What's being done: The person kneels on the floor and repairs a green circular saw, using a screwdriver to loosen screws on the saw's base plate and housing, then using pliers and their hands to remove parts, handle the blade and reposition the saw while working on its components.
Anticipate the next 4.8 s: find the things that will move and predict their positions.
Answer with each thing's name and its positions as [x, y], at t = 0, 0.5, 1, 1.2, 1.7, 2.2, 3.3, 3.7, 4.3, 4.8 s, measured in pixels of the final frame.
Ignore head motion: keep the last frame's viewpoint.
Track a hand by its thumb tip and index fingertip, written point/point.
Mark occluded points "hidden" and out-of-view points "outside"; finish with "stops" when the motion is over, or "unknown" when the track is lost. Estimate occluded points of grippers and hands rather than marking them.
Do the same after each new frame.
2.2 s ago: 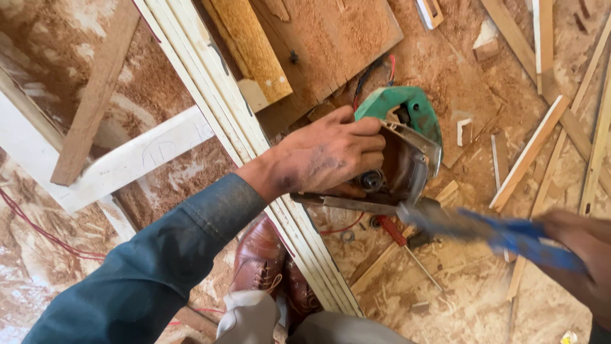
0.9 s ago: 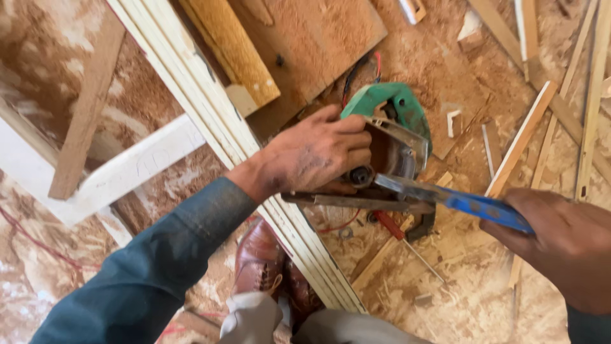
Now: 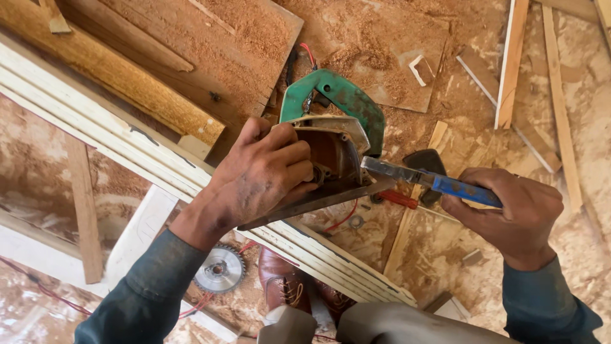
green circular saw: [325, 145] [333, 144] [336, 141] [338, 143] [338, 139] [342, 143] [338, 153] [338, 156] [334, 149] [328, 140]
blue-handled pliers: [432, 181] [439, 174] [432, 171] [432, 173] [425, 168] [428, 171] [425, 179] [435, 203] [379, 181] [381, 166]
left hand: [306, 188]/[299, 185] [299, 189]/[312, 193] [317, 185]/[305, 180] [313, 179]/[308, 182] [307, 178]/[312, 181] [329, 192]/[307, 177] [315, 191]/[310, 189] [301, 192]/[315, 176] [310, 201]/[321, 169] [309, 191]/[311, 163]
right hand: [447, 190]/[469, 179] [451, 185]/[472, 175] [445, 185]/[466, 175] [445, 187]/[465, 177] [441, 182]/[458, 174] [445, 187]/[463, 178] [440, 195]/[458, 187] [445, 210]/[467, 193] [440, 190]/[446, 162] [447, 174]/[460, 144]

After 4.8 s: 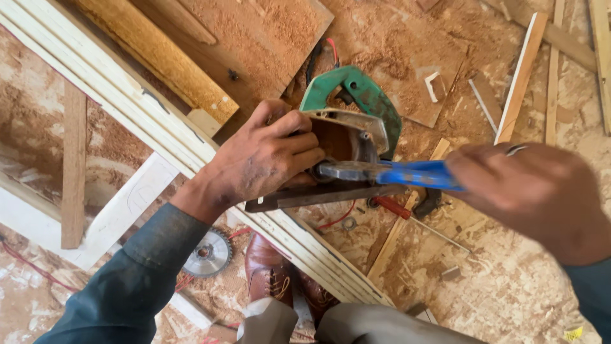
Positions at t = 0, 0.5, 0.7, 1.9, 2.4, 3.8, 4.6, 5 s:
green circular saw: [339, 140] [336, 145] [336, 148] [349, 164] [360, 155] [357, 166] [364, 167] [365, 158]
blue-handled pliers: [384, 173] [406, 206] [378, 184] [443, 167] [446, 159] [470, 165] [459, 170] [458, 165]
left hand: [312, 186]/[319, 159] [310, 192]/[316, 164] [308, 193]/[316, 163] [339, 201]/[315, 194] [344, 192]/[332, 183] [322, 196]/[331, 197] [334, 198]/[329, 199] [335, 187]/[334, 189]
right hand: [445, 190]/[461, 164] [438, 200]/[455, 174] [431, 202]/[452, 179] [441, 198]/[457, 191] [441, 189]/[456, 188] [459, 195]/[471, 196] [452, 198]/[462, 197] [450, 194]/[461, 192]

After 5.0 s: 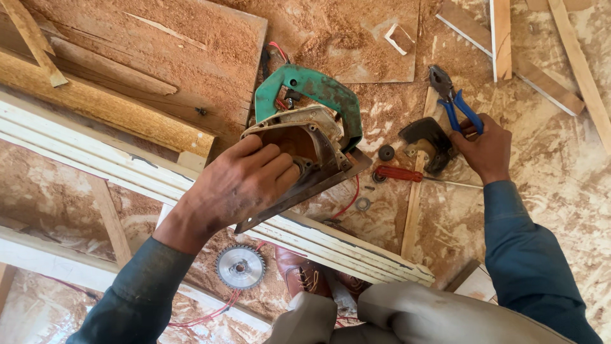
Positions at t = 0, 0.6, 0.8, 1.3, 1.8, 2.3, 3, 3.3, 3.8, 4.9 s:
green circular saw: [303, 136] [307, 140] [308, 141] [305, 130] [308, 143] [306, 142] [299, 133] [301, 128] [296, 124] [249, 109]
blue-handled pliers: [452, 98] [453, 100] [452, 98] [450, 93] [454, 104] [446, 80] stops
left hand: [284, 172]/[282, 174] [285, 169]/[290, 166] [286, 170]/[295, 162] [281, 162]/[291, 151] [286, 170]/[286, 166] [277, 176]/[287, 157] [278, 178]/[272, 166] [272, 161]/[275, 162] [264, 161]/[266, 154] [247, 140]/[223, 66]
right hand: [452, 132]/[464, 126] [452, 135]/[464, 129] [451, 133]/[463, 127] [446, 128]/[460, 120] [449, 123]/[465, 112] [330, 199]/[326, 162] [334, 158]/[318, 153] [320, 174]/[314, 142] [292, 140]/[297, 135] [262, 155]/[266, 115]

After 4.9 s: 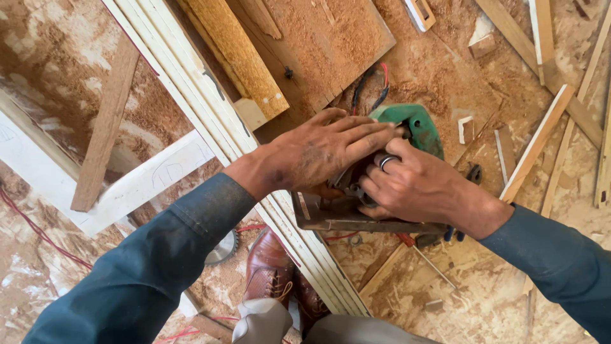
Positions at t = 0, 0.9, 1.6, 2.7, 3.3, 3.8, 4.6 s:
green circular saw: [380, 167] [377, 172] [386, 199] [402, 211] [412, 250] [419, 248] [440, 242]
blue-handled pliers: [468, 191] [468, 191] [468, 191] [468, 191] [468, 191] [468, 191] [491, 232]
left hand: [353, 186]/[398, 129] [348, 207]/[389, 136] [364, 231]/[400, 162] [375, 240]/[406, 173] [386, 290]/[421, 216] [381, 280]/[427, 222] [401, 277]/[425, 252]
right hand: [359, 208]/[386, 180] [357, 206]/[396, 187] [356, 235]/[394, 208] [380, 255]/[404, 222] [380, 286]/[413, 258] [426, 288]/[443, 265] [472, 253]/[499, 253]

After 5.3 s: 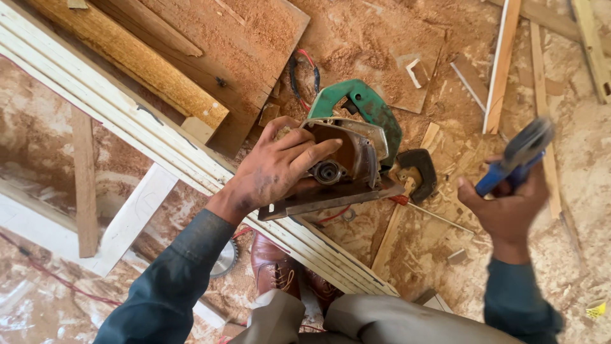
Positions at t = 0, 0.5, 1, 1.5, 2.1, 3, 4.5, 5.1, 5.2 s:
blue-handled pliers: [516, 161] [362, 175] [377, 188] [485, 139] [475, 151] [483, 143] stops
red-handled screwdriver: [408, 202] [408, 202] [408, 202] [408, 202] [408, 202] [408, 202] [410, 225] [413, 225] [416, 223]
left hand: [321, 189]/[338, 140] [317, 189]/[335, 133] [318, 192]/[338, 135] [314, 197]/[329, 164] [326, 192]/[336, 164] [336, 182]/[343, 155] [332, 179]/[337, 154] [334, 183]/[340, 157] [335, 184]/[342, 156]
right hand: [459, 180]/[490, 158] [408, 161]/[395, 147] [407, 163]/[391, 147] [470, 158]/[501, 142] [459, 175]/[481, 157] [467, 175]/[470, 175] [392, 230]/[397, 214] [382, 230]/[388, 212] [380, 223]/[387, 207]

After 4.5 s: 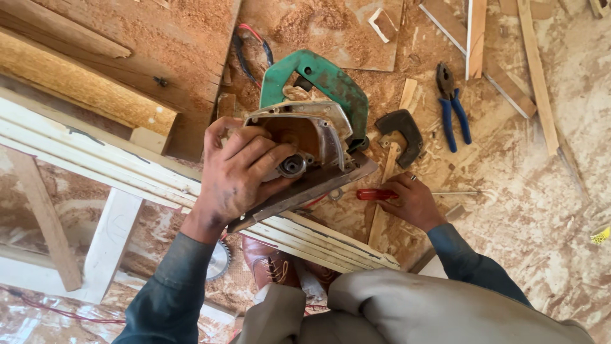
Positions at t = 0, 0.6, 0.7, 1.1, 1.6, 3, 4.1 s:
green circular saw: [305, 132] [309, 132] [310, 131] [313, 130] [312, 127] [314, 124] [311, 117]
small metal washer: [335, 194] [335, 194] [335, 194] [335, 194] [335, 194] [335, 194] [413, 247]
left hand: [295, 174]/[292, 147] [297, 179]/[296, 150] [298, 179]/[298, 149] [301, 176]/[301, 147] [302, 173]/[300, 145] [300, 171]/[302, 141] [296, 169]/[298, 133]
right hand: [381, 203]/[384, 186] [370, 206]/[373, 187] [367, 199]/[371, 182] [358, 196]/[362, 188] [387, 169]/[391, 165] [348, 201]/[355, 184] [417, 260]/[436, 250]

